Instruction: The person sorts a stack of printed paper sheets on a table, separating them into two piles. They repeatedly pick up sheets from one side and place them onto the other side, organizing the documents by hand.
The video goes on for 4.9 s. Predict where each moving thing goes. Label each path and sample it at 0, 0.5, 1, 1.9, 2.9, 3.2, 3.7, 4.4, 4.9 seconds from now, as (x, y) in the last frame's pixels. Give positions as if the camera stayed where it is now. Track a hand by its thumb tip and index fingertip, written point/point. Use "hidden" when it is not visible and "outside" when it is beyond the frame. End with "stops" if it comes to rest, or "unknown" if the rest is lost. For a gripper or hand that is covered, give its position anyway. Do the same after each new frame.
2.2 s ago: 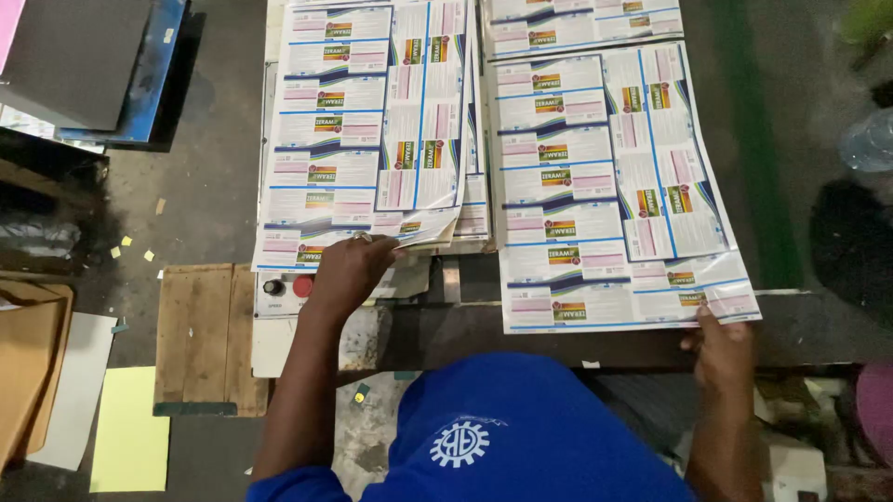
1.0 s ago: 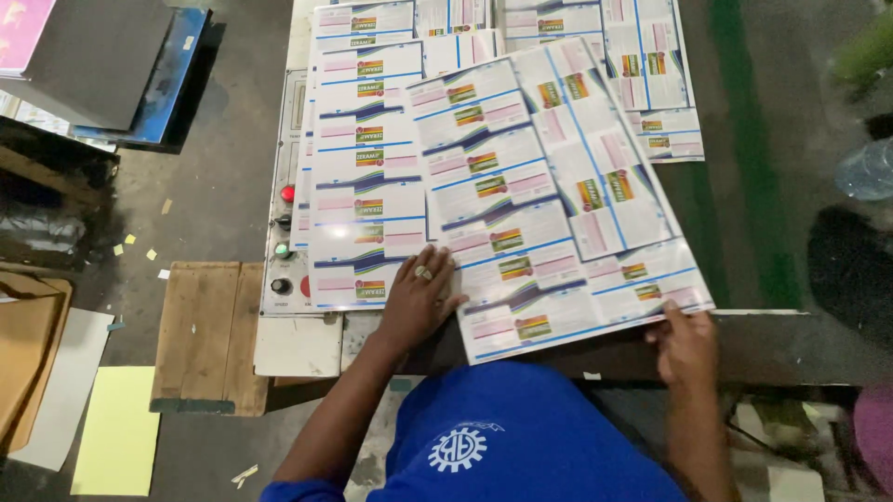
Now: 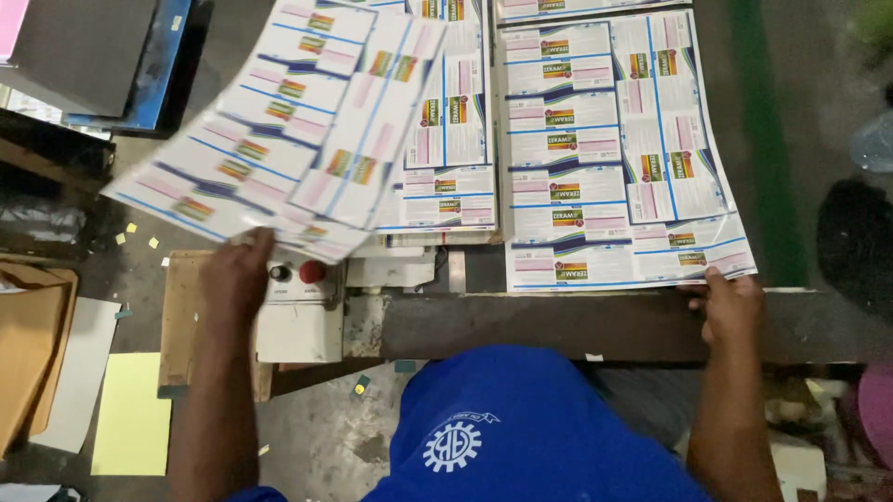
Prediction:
printed label sheet: (621, 146) (605, 94) (595, 4) (595, 4) hidden hidden hidden hidden hidden
printed label sheet: (300, 125) (103, 158) (127, 321) stops
printed label sheet: (440, 132) (440, 132) (382, 102) (599, 139) (599, 2) (599, 2) (599, 2) hidden hidden
printed label sheet: hidden hidden hidden (387, 107) (381, 98) (454, 142) (644, 164) (598, 52) (598, 52)
printed label sheet: hidden hidden hidden hidden hidden (321, 130) (321, 130) (376, 98) (469, 149)
left hand: (253, 252)/(266, 234) (412, 265)/(372, 202) (365, 222)/(359, 228) (455, 253)/(439, 210) (382, 222)/(384, 207) (495, 278)/(507, 251) (405, 244)/(407, 214) (361, 216)/(362, 209) (505, 286)/(505, 254)
right hand: (710, 269)/(708, 260) (703, 188)/(701, 180) (654, 237)/(669, 222) (651, 261)/(654, 251) (609, 215)/(605, 203) (544, 252)/(535, 244) (704, 300)/(702, 291) (670, 228)/(675, 218) (579, 262)/(573, 254)

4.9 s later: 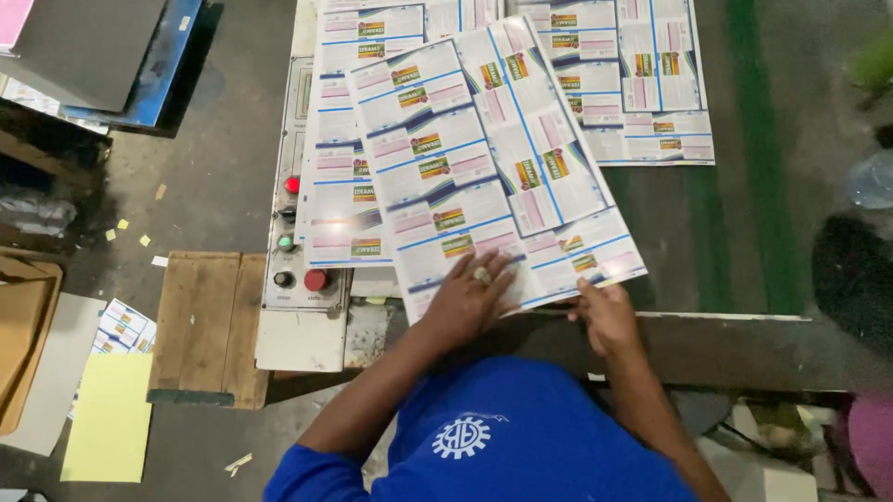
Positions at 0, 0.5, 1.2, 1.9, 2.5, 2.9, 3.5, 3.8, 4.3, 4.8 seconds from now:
printed label sheet: (488, 170) (636, 202) (638, 113) (638, 113) (638, 113) hidden hidden hidden hidden hidden
printed label sheet: (342, 139) (402, 117) (404, 111) (517, 191) (653, 221) (643, 187) (638, 109) (638, 109) (638, 109) hidden
printed label sheet: hidden hidden hidden (361, 140) (415, 119) (419, 140) (462, 158) (518, 180) (638, 215) (633, 194)
printed label sheet: hidden hidden hidden hidden hidden hidden (347, 133) (347, 133) (347, 133) (419, 121)
left hand: (510, 303)/(510, 271) (402, 248)/(409, 224) (378, 228)/(381, 218) (483, 291)/(485, 268) (398, 232)/(403, 219) (416, 244)/(418, 233) (493, 295)/(501, 272) (495, 277)/(492, 252) (423, 248)/(415, 222) (410, 242)/(409, 241)
right hand: (580, 281)/(574, 273) (703, 335)/(702, 325) (677, 278)/(680, 266) (611, 300)/(608, 291) (720, 356)/(722, 345) (693, 311)/(692, 303) (587, 299)/(585, 275) (609, 292)/(606, 282) (718, 354)/(718, 341) (700, 323)/(697, 315)

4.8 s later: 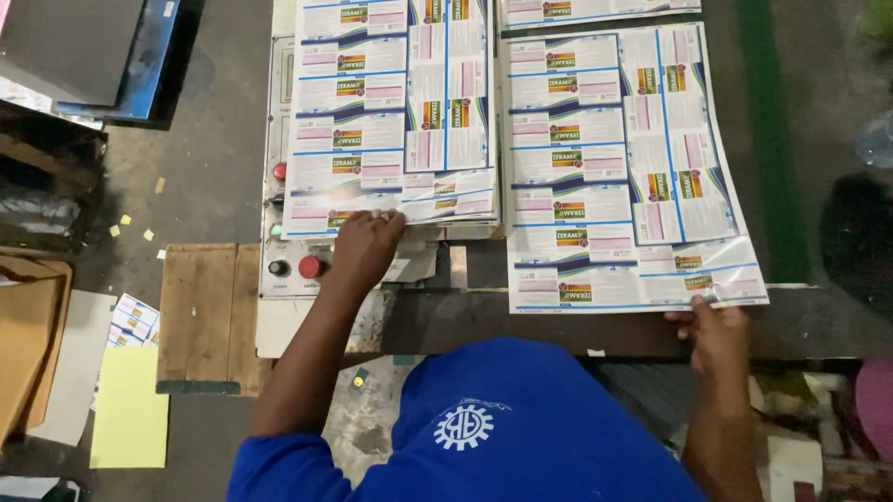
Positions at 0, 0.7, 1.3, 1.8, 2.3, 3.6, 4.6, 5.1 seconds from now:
printed label sheet: (625, 167) (602, 16) (602, 16) (602, 16) hidden hidden hidden hidden
printed label sheet: (393, 100) (448, 148) (616, 180) (633, 184) (612, 110) (612, 110) hidden hidden
printed label sheet: hidden (306, 115) (306, 115) (397, 115) (411, 138) (641, 197) (600, 14) (600, 14)
printed label sheet: hidden hidden hidden hidden hidden (383, 101) (448, 177) (598, 183)
left hand: (396, 228)/(396, 227) (502, 281)/(513, 254) (406, 230)/(403, 205) (405, 237)/(403, 237) (431, 262)/(435, 244) (399, 210)/(395, 217) (524, 310)/(525, 296) (428, 231)/(420, 199)
right hand: (697, 297)/(694, 289) (557, 272)/(552, 253) (687, 302)/(687, 294) (698, 315)/(698, 303) (667, 265)/(667, 252) (721, 336)/(717, 328) (556, 292)/(547, 284) (686, 305)/(682, 296)

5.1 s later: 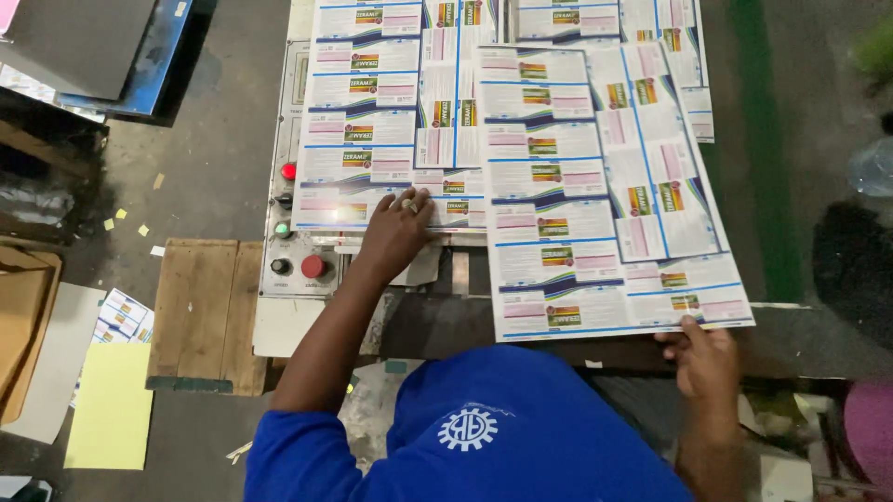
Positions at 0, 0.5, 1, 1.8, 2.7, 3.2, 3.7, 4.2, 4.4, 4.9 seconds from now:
printed label sheet: (610, 192) (639, 208) (630, 150) (628, 43) (628, 43) hidden hidden hidden hidden hidden
printed label sheet: (398, 105) (399, 105) (396, 100) (538, 186) (643, 179) (625, 90) (625, 90) (625, 90) (625, 90) hidden
printed label sheet: hidden hidden hidden (360, 123) (402, 120) (413, 136) (504, 180) (634, 203) (646, 215) (622, 154)
printed label sheet: hidden hidden hidden hidden hidden hidden (339, 128) (399, 112) (407, 120) (413, 136)
left hand: (435, 235)/(429, 204) (409, 209)/(406, 212) (389, 214)/(394, 208) (459, 251)/(456, 230) (415, 235)/(417, 226) (439, 254)/(444, 238) (510, 285)/(508, 259) (417, 234)/(426, 213) (420, 226)/(425, 217) (437, 248)/(439, 236)
right hand: (685, 318)/(681, 309) (709, 346)/(707, 336) (689, 281)/(690, 274) (642, 299)/(640, 290) (698, 319)/(695, 310) (655, 290)/(658, 275) (614, 292)/(613, 281) (716, 332)/(716, 327) (724, 346)/(724, 342) (693, 266)/(690, 260)

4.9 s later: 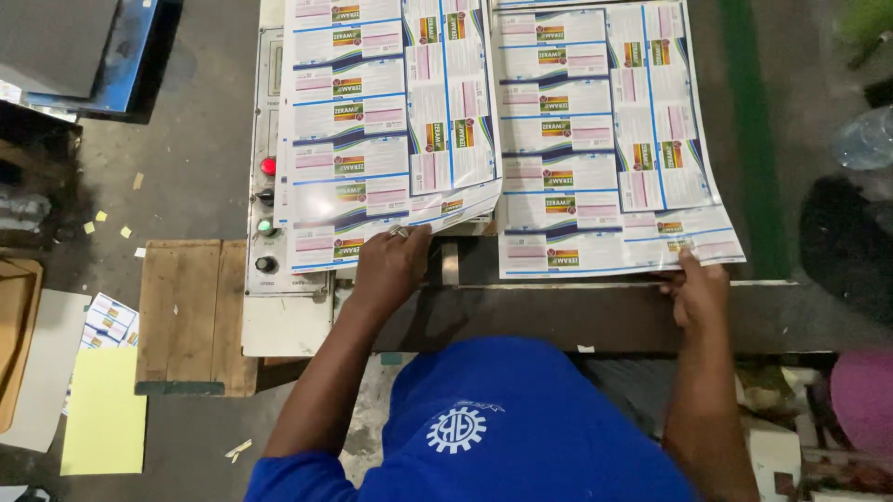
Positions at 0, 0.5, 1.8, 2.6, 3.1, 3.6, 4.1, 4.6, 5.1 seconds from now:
printed label sheet: (608, 139) (613, 80) (613, 80) hidden hidden hidden hidden hidden hidden
printed label sheet: (393, 128) (432, 157) (617, 182) (579, 0) (579, 0) (579, 0) hidden hidden hidden
printed label sheet: hidden hidden (379, 101) (429, 181) (517, 210) (586, 195) (572, 28) stops
printed label sheet: hidden hidden hidden (301, 108) (301, 108) (375, 114) (391, 138) (465, 183) (609, 191)
left hand: (424, 242)/(425, 230) (507, 279)/(507, 266) (418, 220)/(420, 216) (530, 305)/(532, 285) (440, 245)/(435, 209) (414, 228)/(412, 228) (432, 257)/(433, 246) (542, 314)/(541, 288) (438, 230)/(437, 204)
right hand: (682, 251)/(680, 244) (564, 286)/(559, 263) (687, 306)/(687, 296) (546, 297)/(536, 292) (684, 297)/(683, 288) (711, 315)/(710, 304) (687, 269)/(702, 258) (579, 284)/(573, 273) (707, 303)/(707, 296)

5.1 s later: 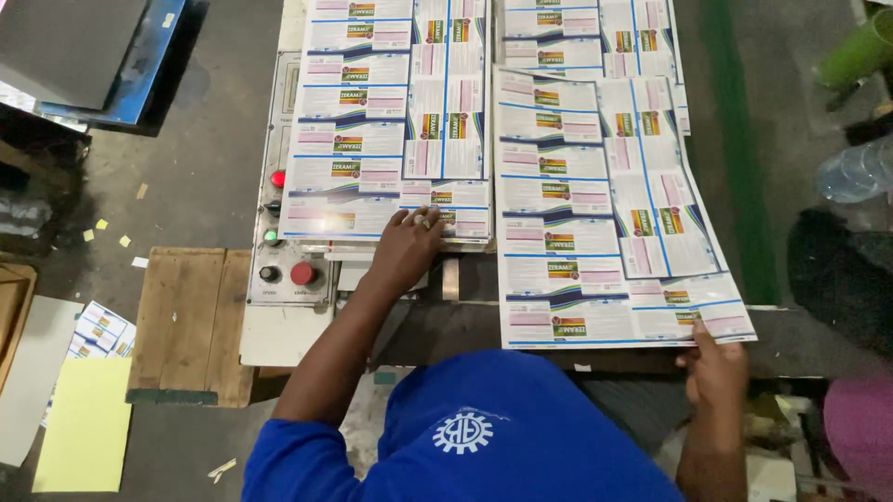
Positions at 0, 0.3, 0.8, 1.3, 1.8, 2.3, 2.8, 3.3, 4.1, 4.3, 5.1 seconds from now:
printed label sheet: (611, 209) (630, 223) (608, 173) (621, 84) (621, 84) (621, 84) hidden hidden hidden hidden hidden
printed label sheet: (391, 114) (396, 112) (395, 116) (439, 166) (530, 195) (625, 219) (602, 163) (584, 37) (584, 37) (584, 37) hidden
printed label sheet: hidden hidden hidden (333, 128) (333, 128) (404, 109) (394, 120) (475, 132) (584, 190) (604, 198) (600, 140)
left hand: (441, 245)/(441, 219) (413, 230)/(420, 224) (416, 238)/(418, 238) (499, 290)/(503, 276) (454, 252)/(456, 236) (413, 232)/(418, 226) (412, 239)/(411, 240) (492, 283)/(496, 268) (454, 268)/(434, 224) (433, 250)/(430, 225) (425, 264)/(422, 252)
right hand: (697, 324)/(697, 317) (712, 347)/(713, 342) (681, 279)/(681, 271) (581, 299)/(576, 283) (644, 302)/(641, 295) (716, 350)/(715, 342) (686, 279)/(682, 271) (599, 299)/(596, 283) (682, 311)/(681, 301) (699, 327)/(697, 319) (677, 248)/(673, 240)

